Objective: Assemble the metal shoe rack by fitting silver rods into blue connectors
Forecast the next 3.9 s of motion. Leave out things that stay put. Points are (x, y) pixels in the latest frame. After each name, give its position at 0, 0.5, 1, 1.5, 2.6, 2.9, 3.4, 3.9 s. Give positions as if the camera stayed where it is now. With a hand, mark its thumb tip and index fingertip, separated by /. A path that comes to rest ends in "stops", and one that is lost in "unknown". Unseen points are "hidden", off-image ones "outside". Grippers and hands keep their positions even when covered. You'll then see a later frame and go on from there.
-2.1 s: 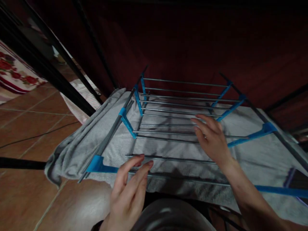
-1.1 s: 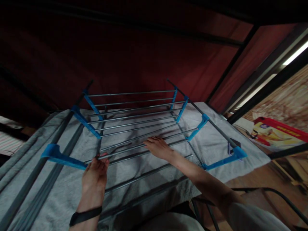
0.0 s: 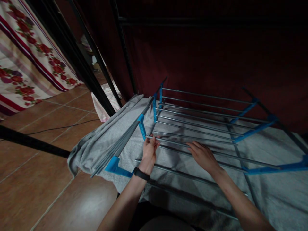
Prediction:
left hand: (156, 136)/(153, 137) (156, 133)/(152, 133) (155, 134)/(152, 127) (156, 133)/(153, 132) (147, 133)/(146, 129) stops
right hand: (190, 148)/(185, 145) (191, 146)/(187, 143) (188, 144)/(186, 142) (183, 146)/(181, 140) (174, 141)/(173, 141) (173, 141)/(173, 142) (181, 143)/(182, 136) (192, 144)/(192, 143)

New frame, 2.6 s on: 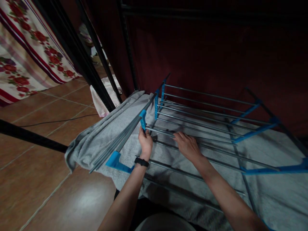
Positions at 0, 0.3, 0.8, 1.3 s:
right hand: (175, 139)/(174, 139) (174, 139)/(174, 140) (182, 141)/(184, 134) (193, 143)/(193, 142)

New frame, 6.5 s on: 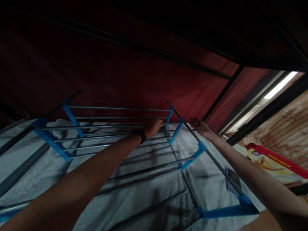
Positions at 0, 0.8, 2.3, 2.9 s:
silver metal rod: (123, 125) (121, 126) (118, 123) (131, 126)
right hand: (190, 122)/(187, 121) (184, 127)/(183, 128) stops

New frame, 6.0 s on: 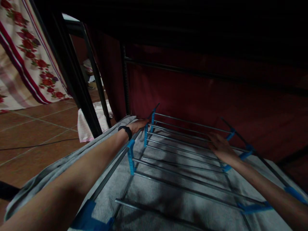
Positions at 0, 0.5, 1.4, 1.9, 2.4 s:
right hand: (208, 143)/(205, 135) (164, 133)/(162, 126) (159, 128)/(156, 127) (158, 128)/(157, 129) (162, 129)/(160, 126)

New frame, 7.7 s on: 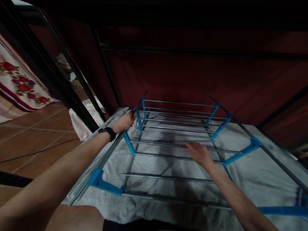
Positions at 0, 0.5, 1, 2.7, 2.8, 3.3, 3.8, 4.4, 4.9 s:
silver metal rod: (173, 178) (173, 178) (174, 179) (190, 138) (190, 138) (188, 138) (186, 135) (184, 135) (183, 135)
left hand: (136, 117)/(135, 115) (135, 112)/(135, 114) (114, 150)/(114, 151) (127, 124)/(129, 129) (127, 124)/(130, 129) (127, 124)/(129, 130) (131, 120)/(132, 114) (175, 139)/(174, 137) (174, 138)/(174, 137)
right hand: (185, 149)/(188, 150) (189, 162)/(183, 157) (172, 182)/(168, 179) (181, 142)/(178, 138) (181, 142)/(178, 138) (180, 140)/(176, 137) (177, 138)/(176, 136) (178, 140)/(177, 139) (213, 138)/(206, 132)

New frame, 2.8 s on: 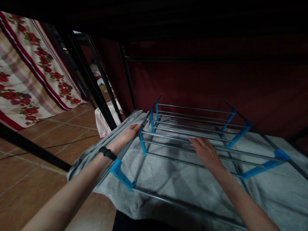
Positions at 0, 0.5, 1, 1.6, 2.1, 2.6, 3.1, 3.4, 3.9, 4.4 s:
silver metal rod: (202, 142) (201, 142) (198, 139) (197, 139) (195, 139) stops
left hand: (143, 124)/(145, 129) (143, 124)/(144, 129) (147, 121)/(147, 116) (187, 142)/(186, 141) stops
right hand: (192, 146)/(189, 141) (192, 144)/(188, 140) (189, 141)/(188, 140) (190, 144)/(189, 142) (228, 144)/(221, 138) (294, 167)/(286, 160) (294, 171)/(282, 158) (294, 172)/(281, 159) (294, 173)/(282, 159) (295, 173)/(283, 160)

